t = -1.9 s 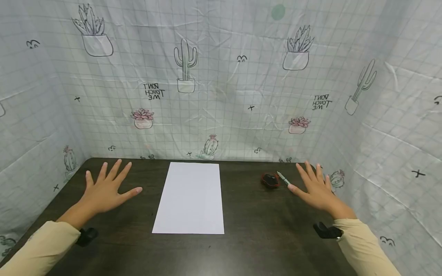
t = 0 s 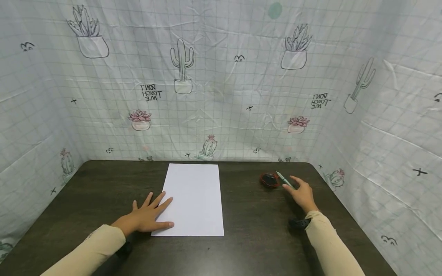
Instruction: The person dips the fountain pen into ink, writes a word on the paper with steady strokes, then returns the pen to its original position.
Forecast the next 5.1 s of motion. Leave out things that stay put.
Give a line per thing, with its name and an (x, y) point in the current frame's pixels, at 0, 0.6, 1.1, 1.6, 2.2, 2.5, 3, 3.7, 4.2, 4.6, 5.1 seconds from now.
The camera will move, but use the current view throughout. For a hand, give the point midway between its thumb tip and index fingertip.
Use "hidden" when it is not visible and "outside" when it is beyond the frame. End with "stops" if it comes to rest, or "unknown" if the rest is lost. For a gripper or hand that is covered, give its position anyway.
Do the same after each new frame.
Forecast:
mint green fountain pen: (287, 182) (285, 181) (285, 180) (285, 180) (282, 178) (279, 179) (271, 180) (266, 191) (267, 189) (268, 188) (272, 187)
right hand: (293, 179) (292, 177) (292, 178) (293, 179) (291, 179) (287, 179) (277, 178) (270, 180) (268, 182) stops

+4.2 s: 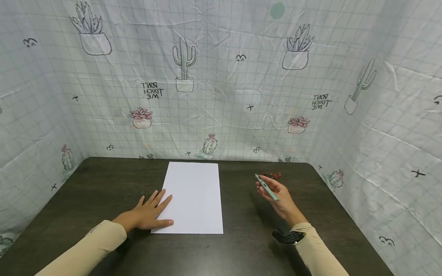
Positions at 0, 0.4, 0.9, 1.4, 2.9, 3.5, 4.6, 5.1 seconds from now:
mint green fountain pen: (267, 188) (268, 187) (272, 186) (280, 187) (293, 179) (287, 177) (281, 174) (287, 174)
right hand: (267, 181) (266, 182) (267, 182) (272, 184) (286, 176) (282, 178) (278, 174) (283, 176)

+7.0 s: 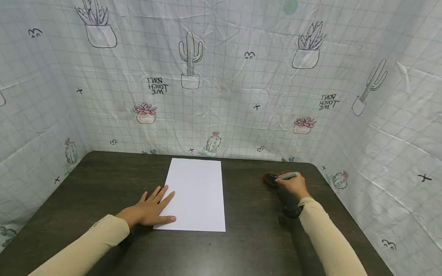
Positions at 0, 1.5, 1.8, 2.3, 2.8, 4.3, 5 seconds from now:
mint green fountain pen: (287, 176) (286, 178) (281, 178) (285, 178) (285, 178) (226, 170) (206, 172)
right hand: (284, 179) (283, 181) (280, 179) (284, 179) (283, 179) (221, 170) (204, 174)

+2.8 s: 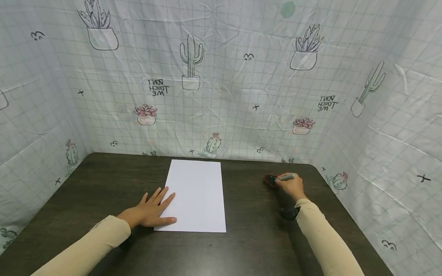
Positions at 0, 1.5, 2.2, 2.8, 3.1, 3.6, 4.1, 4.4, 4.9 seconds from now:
mint green fountain pen: (285, 178) (227, 170) (207, 173) stops
right hand: (283, 179) (222, 171) (205, 175) stops

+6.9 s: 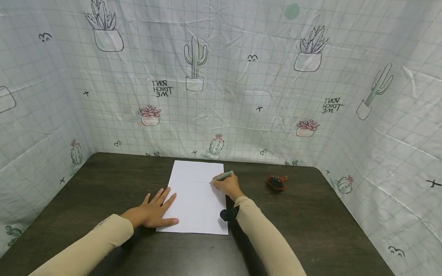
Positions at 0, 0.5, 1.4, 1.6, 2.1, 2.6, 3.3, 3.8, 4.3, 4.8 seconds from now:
mint green fountain pen: (222, 177) (223, 177) (215, 172) (214, 172) (213, 171) (213, 171) (212, 174) (212, 176) (211, 179) (208, 184)
right hand: (221, 180) (221, 181) (215, 174) (214, 173) (212, 173) (212, 174) (212, 176) (212, 179) (210, 182) (208, 185)

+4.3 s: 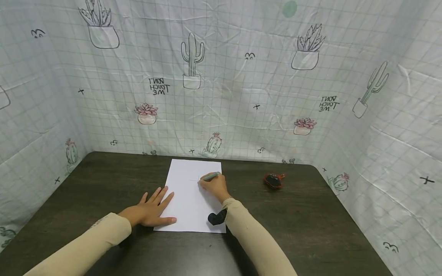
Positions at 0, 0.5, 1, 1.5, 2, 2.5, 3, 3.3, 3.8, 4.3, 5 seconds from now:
mint green fountain pen: (209, 178) (206, 182) (203, 185) (201, 186) (213, 179) (211, 179) (210, 180) (210, 180) (212, 183) (213, 186) (215, 189)
right hand: (208, 180) (206, 184) (202, 187) (199, 187) (209, 180) (210, 181) (209, 181) (209, 182) (212, 185) (213, 188) (214, 190)

